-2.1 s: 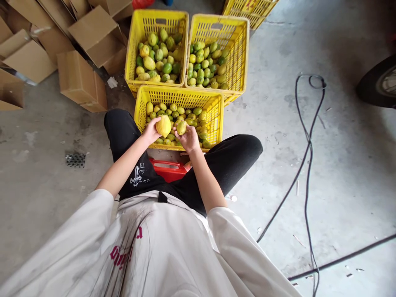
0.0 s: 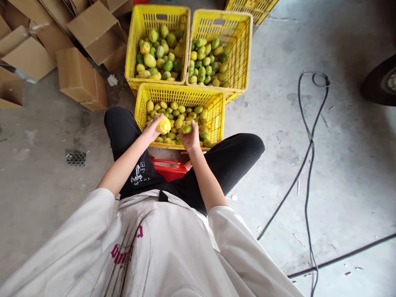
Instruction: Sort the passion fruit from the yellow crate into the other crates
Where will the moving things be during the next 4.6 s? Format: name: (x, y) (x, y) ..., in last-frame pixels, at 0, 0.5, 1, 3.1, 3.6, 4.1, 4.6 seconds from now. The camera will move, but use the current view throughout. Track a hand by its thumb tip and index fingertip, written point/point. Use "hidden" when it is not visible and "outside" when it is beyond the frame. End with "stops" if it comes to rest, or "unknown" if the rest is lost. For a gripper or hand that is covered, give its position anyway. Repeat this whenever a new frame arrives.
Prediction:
large yellow passion fruit: (163, 125) (162, 131) (165, 125) hidden (180, 10) stops
left hand: (161, 110)/(162, 114) (164, 114)/(167, 122) (162, 112)/(169, 120) unknown
right hand: (189, 120)/(187, 124) (187, 123)/(188, 127) (190, 121)/(190, 123) (196, 134)/(194, 132) (179, 142)/(178, 142) (175, 145)/(175, 149) (176, 145)/(177, 149)

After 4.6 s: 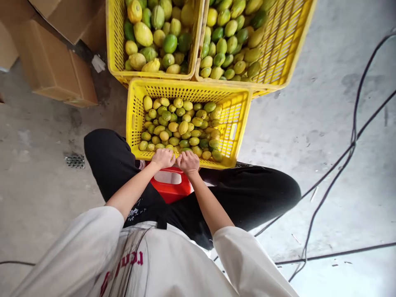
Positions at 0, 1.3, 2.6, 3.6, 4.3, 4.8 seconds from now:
left hand: (176, 158)/(172, 158) (175, 156)/(175, 149) (168, 149)/(168, 153) (163, 144)/(166, 149) (167, 145)/(169, 149) (168, 145)/(169, 149)
right hand: (178, 155)/(179, 158) (178, 156)/(177, 149) (181, 155)/(182, 158) stops

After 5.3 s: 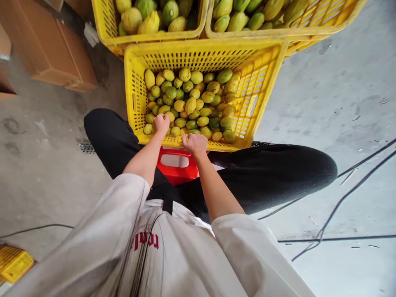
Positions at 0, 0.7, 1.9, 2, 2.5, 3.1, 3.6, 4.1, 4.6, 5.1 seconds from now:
oval yellow passion fruit: (150, 79) hidden (151, 130) (156, 141) (175, 161) hidden hidden (185, 167) (182, 163) (168, 148)
small round yellow passion fruit: (170, 117) (170, 117) (170, 117) (170, 117) (170, 117) (170, 117) (170, 117) (169, 118) (169, 119) (209, 141)
right hand: (185, 135)/(187, 139) (182, 134)/(184, 139) (182, 130)/(185, 132) (182, 130)/(185, 132) (185, 131)/(186, 133) (191, 136)/(192, 137) (178, 131)/(178, 127) (167, 123)/(173, 113) (163, 121)/(173, 115) (207, 139)/(209, 128)

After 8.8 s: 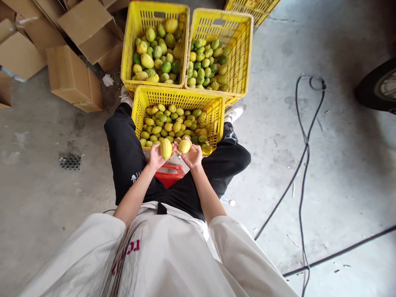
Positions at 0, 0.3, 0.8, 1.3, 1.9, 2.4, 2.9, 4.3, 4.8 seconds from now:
left hand: (161, 143)/(168, 141) (163, 143)/(167, 142) (160, 142)/(168, 140) (169, 146)/(168, 143) (160, 144)/(164, 141) (166, 143)/(171, 142) (164, 143)/(170, 143) stops

